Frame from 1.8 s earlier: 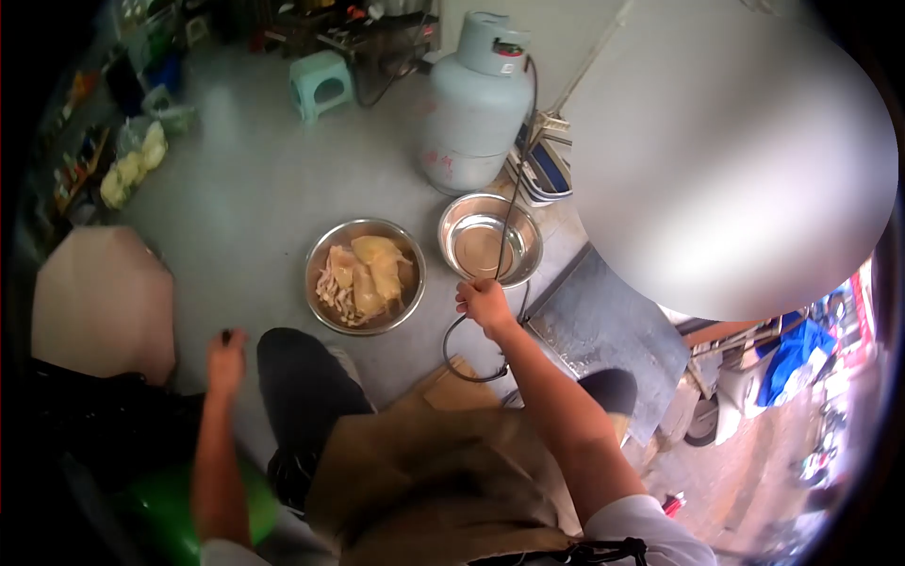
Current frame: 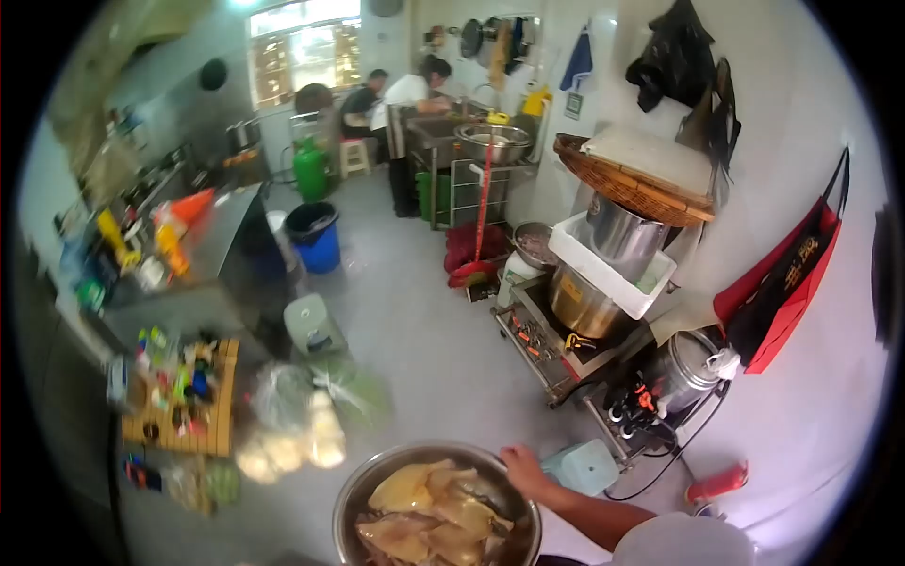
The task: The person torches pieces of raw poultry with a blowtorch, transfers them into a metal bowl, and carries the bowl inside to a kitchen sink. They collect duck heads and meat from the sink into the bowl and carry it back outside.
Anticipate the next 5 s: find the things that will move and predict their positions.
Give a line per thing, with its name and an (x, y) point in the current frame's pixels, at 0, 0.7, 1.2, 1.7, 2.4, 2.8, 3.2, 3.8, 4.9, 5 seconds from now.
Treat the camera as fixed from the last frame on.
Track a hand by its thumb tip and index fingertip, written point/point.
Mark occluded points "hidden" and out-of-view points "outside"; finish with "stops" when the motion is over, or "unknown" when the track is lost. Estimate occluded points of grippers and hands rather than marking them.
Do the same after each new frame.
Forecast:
large steel bowl: (437, 512) (383, 196) (377, 142) (382, 127) (417, 111) (439, 109) (447, 110) (448, 123) (447, 132) (445, 131)
pile of yellow torched poultry pieces: (433, 515) (382, 207) (376, 149) (381, 136) (415, 119) (437, 118) (444, 118) (447, 131) (450, 146) (450, 146)
left hand: (348, 564)/outside (332, 189)/(324, 206) (341, 136)/(343, 142) (354, 121)/(355, 124) (404, 94)/(405, 95) (424, 96)/(423, 97) (439, 92)/(438, 93) (450, 103)/(448, 104) (464, 118)/(463, 119) (463, 119)/(463, 120)
right hand: (502, 451)/(502, 454) (426, 179)/(426, 185) (410, 132)/(409, 136) (411, 121)/(409, 124) (443, 115)/(442, 117) (464, 110)/(467, 116) (466, 117)/(465, 121) (447, 144)/(447, 146) (436, 143)/(438, 145) (436, 141)/(437, 143)

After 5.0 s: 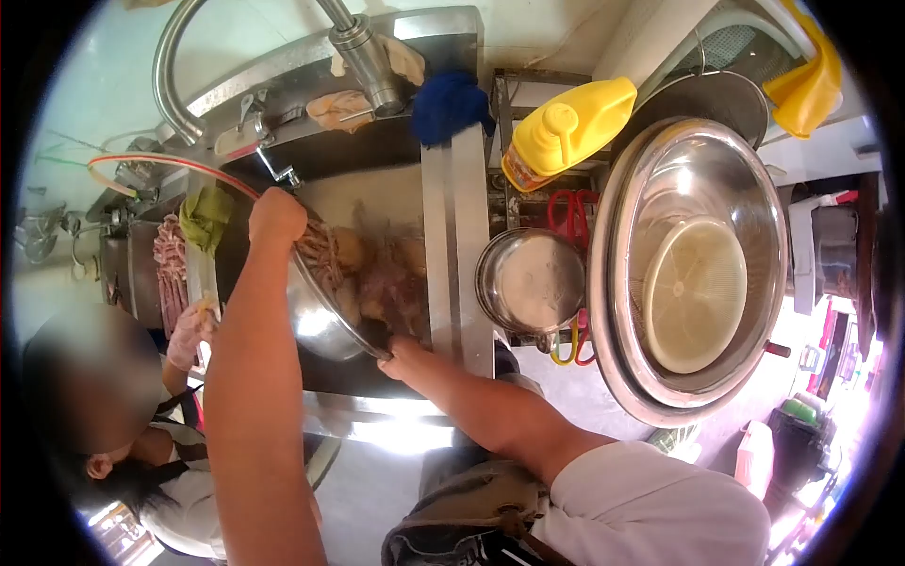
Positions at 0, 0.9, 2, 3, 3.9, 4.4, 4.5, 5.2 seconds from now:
large steel bowl: (328, 300) (310, 344) outside outside (172, 482) (139, 429) (134, 416) (136, 348)
left hand: (290, 212)/(284, 209) (222, 267)/(217, 271) outside outside (200, 547)/(198, 541) (133, 444)/(135, 440) (132, 428)/(133, 422) (133, 394)/(135, 386)
right hand: (380, 348)/(378, 338) (391, 406)/(400, 394) outside outside (198, 500)/(199, 498) (167, 450)/(169, 444) (156, 440)/(159, 434) (183, 323)/(191, 321)

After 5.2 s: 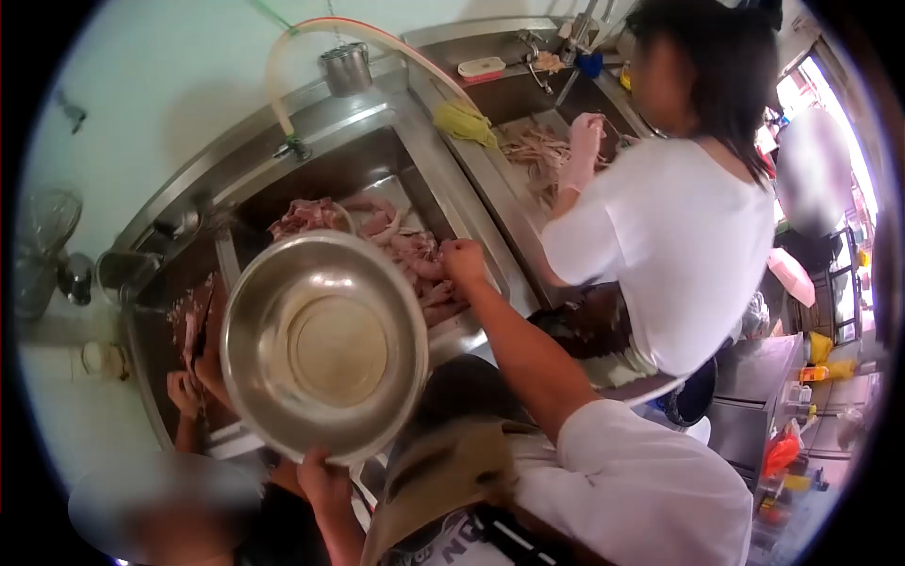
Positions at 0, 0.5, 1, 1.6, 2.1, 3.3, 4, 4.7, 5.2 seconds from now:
large steel bowl: (325, 348) (316, 341) (313, 352) (313, 358) (311, 360) (323, 383) (322, 380) (324, 386) (319, 375)
raw duck head: hidden hidden hidden hidden (362, 259) (323, 340) (317, 338) (317, 342) (313, 332)
raw duck head: hidden hidden hidden hidden (404, 247) (361, 348) (361, 351) (363, 350) (355, 328)
raw duck head: hidden hidden hidden hidden hidden (401, 306) (339, 378) (343, 374) (352, 379)
raw duck head: hidden hidden hidden hidden hidden hidden hidden (446, 305) (361, 353)
left hand: (327, 453)/(324, 438) (308, 423)/(279, 419) (305, 434)/(288, 424) (308, 447)/(280, 433) (308, 448)/(278, 436) (328, 472)/(326, 467) (325, 468)/(322, 462) (332, 477)/(329, 472) (322, 460)/(322, 455)
right hand: (442, 244)/(445, 246) (420, 287)/(417, 269) (394, 303)/(394, 297) (408, 302)/(407, 298) (392, 266)/(400, 262) (407, 312)/(398, 301) (399, 269)/(403, 253) (430, 306)/(434, 282) (337, 270)/(340, 254)

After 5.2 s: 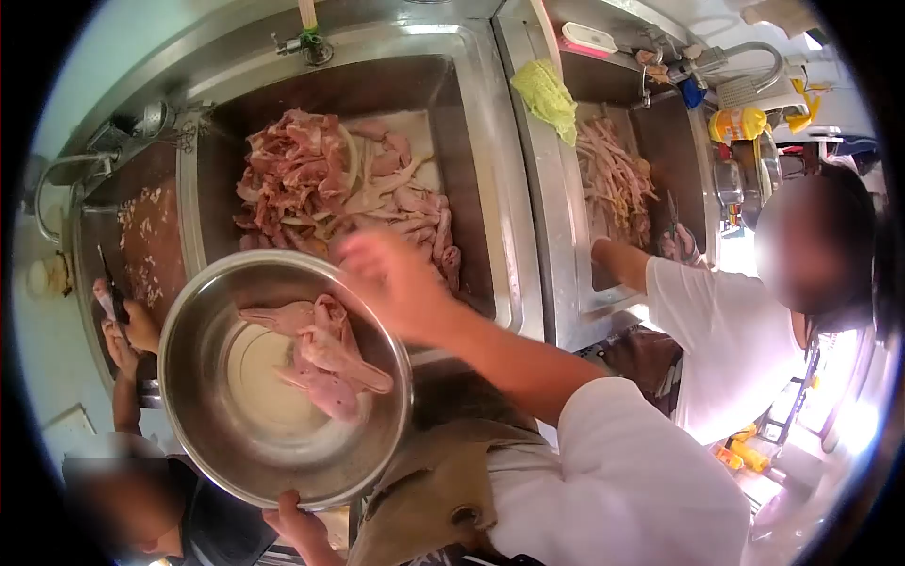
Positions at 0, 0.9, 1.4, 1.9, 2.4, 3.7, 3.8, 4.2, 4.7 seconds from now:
raw duck head: (281, 318) (269, 327) (248, 323) (253, 337) stops
raw duck head: (337, 323) (323, 328) (329, 337) (335, 344) (340, 344) (339, 338) hidden hidden hidden
raw duck head: (325, 391) (332, 409) (339, 410) (345, 411) (346, 406) (345, 408) (343, 410) (335, 421) (335, 420)
raw duck head: (339, 358) (329, 364) (327, 364) (325, 364) (326, 362) (326, 358) (324, 357) stops
raw duck head: hidden (390, 288) (293, 300) (286, 317) (287, 314) stops
raw duck head: hidden hidden hidden hidden (366, 283) (361, 249) (327, 342) (343, 388) (341, 389)
left hand: (289, 493)/(285, 480) (294, 502)/(292, 496) (291, 493)/(288, 485) (296, 503)/(298, 498) (307, 506)/(299, 494) (308, 511)/(298, 499) (299, 496)/(297, 485) (300, 503)/(293, 499) (306, 503)/(305, 495)
right hand: (341, 289)/(348, 254) (413, 305)/(404, 290) (326, 360)/(302, 318) (373, 253)/(364, 240) (385, 297)/(375, 275) (342, 295)/(336, 285) (319, 337)/(306, 312) (379, 295)/(379, 294) (403, 305)/(399, 298)

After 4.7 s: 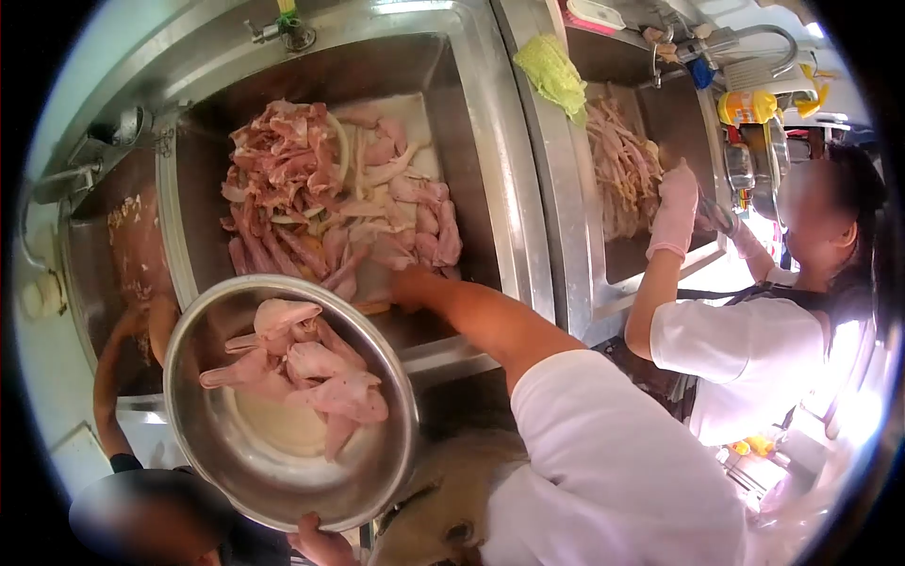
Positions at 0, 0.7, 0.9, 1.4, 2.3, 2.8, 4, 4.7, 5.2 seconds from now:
raw duck head: (344, 398) (346, 389) (347, 385) (343, 384) (339, 387) (357, 387) stops
raw duck head: hidden (446, 320) (446, 320) (446, 320) (443, 315) (264, 378) (287, 366) (287, 364) (288, 357)
raw duck head: hidden hidden hidden hidden hidden hidden (381, 349) (340, 445) (350, 440)
left hand: (314, 517)/(313, 509) (312, 519)/(306, 507) (312, 516)/(307, 505) (310, 512)/(307, 505) (304, 512)/(292, 498) (307, 510)/(296, 495) (303, 507)/(299, 503) (314, 515)/(314, 503) (320, 513)/(315, 501)
right hand: (405, 304)/(400, 296) (436, 316)/(431, 305) (442, 328)/(442, 319) (435, 318)/(433, 302) (434, 324)/(432, 301) (301, 377)/(299, 342) (346, 353)/(340, 271) (379, 231)/(380, 202) (379, 248)/(390, 212)

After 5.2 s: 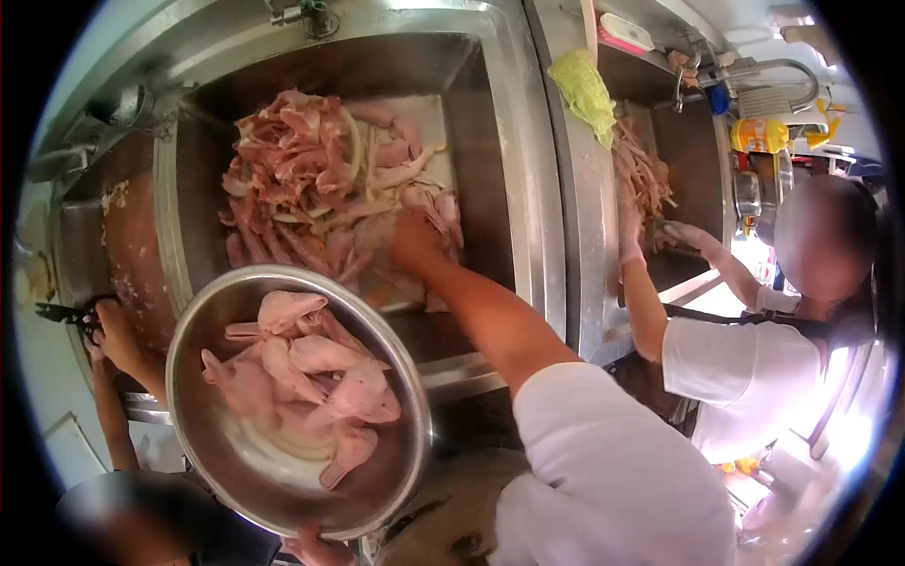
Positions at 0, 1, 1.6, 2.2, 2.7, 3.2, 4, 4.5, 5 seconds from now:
large steel bowl: (298, 402) (305, 410) (310, 408) (315, 414) (315, 413) (316, 415) (317, 408) (316, 407) (316, 430)
raw duck head: (361, 395) (371, 399) (375, 402) (379, 412) (376, 410) (377, 409) (377, 407) (378, 403) hidden
raw duck head: (349, 454) (359, 454) (360, 456) (369, 460) (368, 458) hidden hidden hidden hidden
raw duck head: hidden (423, 210) (342, 272) (248, 355) (248, 353) (249, 355) (250, 350) (254, 345) (251, 389)
raw duck head: hidden hidden hidden (441, 219) (437, 233) (358, 405) (337, 355) hidden hidden
raw duck head: hidden hidden hidden hidden hidden (492, 351) (434, 269) (357, 371) (329, 405)
left hand: (317, 527)/(312, 516) (339, 520)/(325, 514) (332, 521)/(318, 513) (339, 523)/(305, 514) (331, 522)/(331, 519) (339, 528)/(317, 506) (333, 520)/(314, 508) (349, 517)/(327, 506) (329, 513)/(318, 508)
right hand: (387, 256)/(401, 218) (419, 231)/(427, 224) (384, 268)/(400, 232) (411, 248)/(422, 227) (408, 254)/(409, 236) (364, 413)/(352, 364) (424, 271)/(428, 259) (371, 430)/(328, 355) (385, 156)/(391, 132)

